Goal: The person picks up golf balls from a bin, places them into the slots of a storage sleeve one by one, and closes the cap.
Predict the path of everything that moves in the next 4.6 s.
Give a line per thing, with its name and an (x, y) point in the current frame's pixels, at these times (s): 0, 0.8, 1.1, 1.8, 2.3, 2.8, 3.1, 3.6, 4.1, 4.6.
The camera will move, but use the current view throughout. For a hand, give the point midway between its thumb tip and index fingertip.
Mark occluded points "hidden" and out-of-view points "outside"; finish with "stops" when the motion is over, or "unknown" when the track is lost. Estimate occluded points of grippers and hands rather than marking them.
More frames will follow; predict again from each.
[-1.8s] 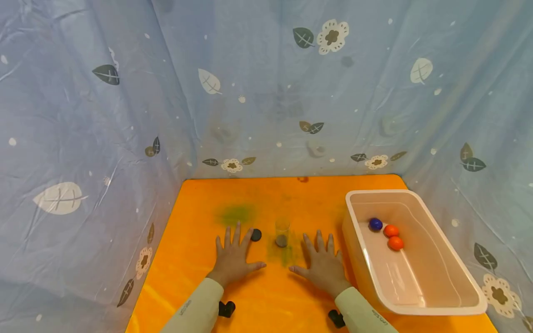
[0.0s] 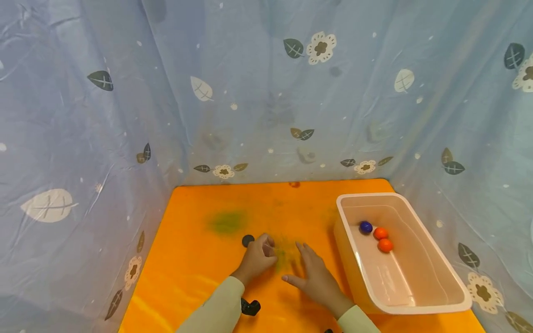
clear plastic storage sleeve: (270, 247) (270, 260) (270, 260) (270, 261) (270, 260) (269, 262) (268, 262) (267, 263) stops
blue golf ball: (366, 228) (366, 228) (366, 228) (366, 228) (366, 228) (366, 228) (361, 226) (365, 223) (365, 222) (370, 216)
left hand: (277, 253) (280, 268) (280, 268) (278, 268) (279, 269) (279, 269) (278, 270) (277, 270) (276, 274) (276, 275)
right hand: (290, 259) (330, 205) (360, 187) (375, 194) (373, 205) (367, 213) (364, 217) (366, 226) (365, 227) (368, 218)

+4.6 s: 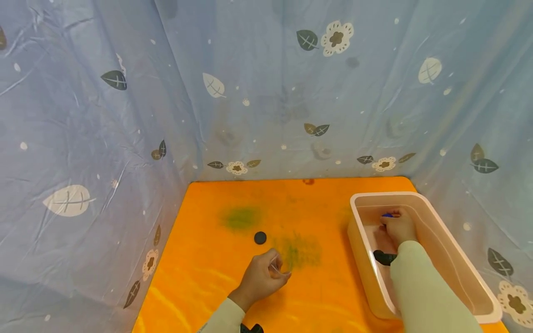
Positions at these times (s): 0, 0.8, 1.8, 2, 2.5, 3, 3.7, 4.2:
blue golf ball: (388, 216) (378, 185) (314, 233) (307, 243) (296, 261) (292, 266) hidden hidden
right hand: (386, 218) (376, 180) (313, 232) (304, 244) (293, 262) (288, 269) (289, 267) (294, 263)

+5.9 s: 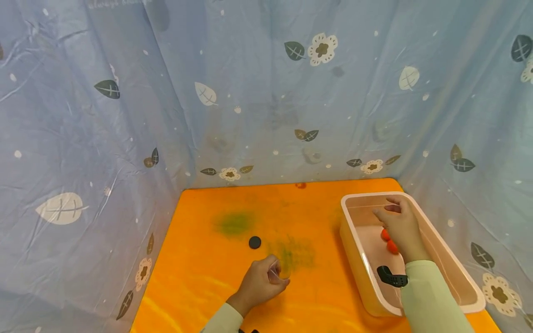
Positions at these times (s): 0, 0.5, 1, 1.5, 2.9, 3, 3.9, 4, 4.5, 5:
orange golf ball: (393, 247) (393, 247) hidden hidden (371, 220) (372, 219) (370, 192) (363, 192) (329, 211) (304, 230)
right hand: (383, 202) (390, 220) (391, 236) (387, 231) (368, 223) (370, 220) (367, 190) (361, 191) (326, 211) (299, 232)

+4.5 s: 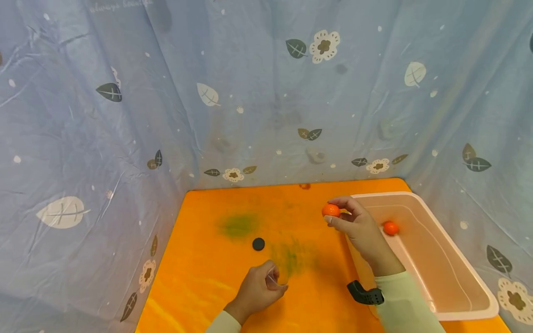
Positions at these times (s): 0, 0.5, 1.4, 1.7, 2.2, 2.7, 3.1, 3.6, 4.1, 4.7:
orange golf ball: (331, 212) (305, 232) (281, 266) (280, 268) (272, 279) stops
right hand: (329, 212) (301, 233) (278, 270) (276, 271) (278, 270) (285, 253) (300, 232) (335, 207) (360, 201) (380, 203)

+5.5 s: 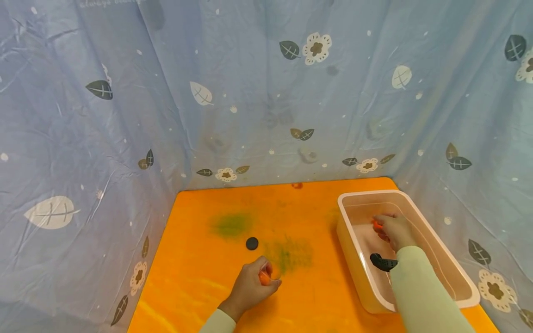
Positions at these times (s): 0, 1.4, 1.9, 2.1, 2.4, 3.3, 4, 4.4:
orange golf ball: (378, 225) hidden hidden hidden (372, 214) (377, 194) (356, 195) (343, 200)

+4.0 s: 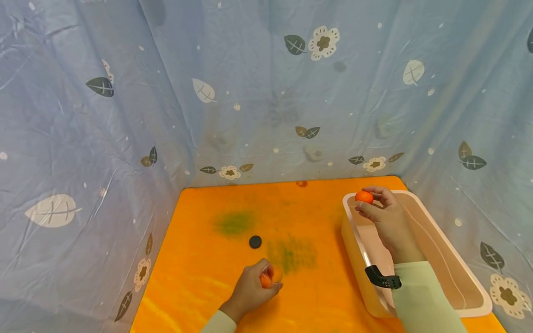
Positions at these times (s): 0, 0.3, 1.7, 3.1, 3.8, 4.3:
clear plastic storage sleeve: (268, 277) (268, 277) (269, 278) (270, 278) (262, 278) (216, 263)
orange golf ball: (364, 198) (349, 203) (280, 266) (271, 276) (263, 274) (216, 260)
left hand: (279, 283) (279, 284) (280, 283) (280, 285) (273, 279) (228, 262)
right hand: (362, 197) (347, 203) (277, 268) (280, 269) (306, 261) (305, 261)

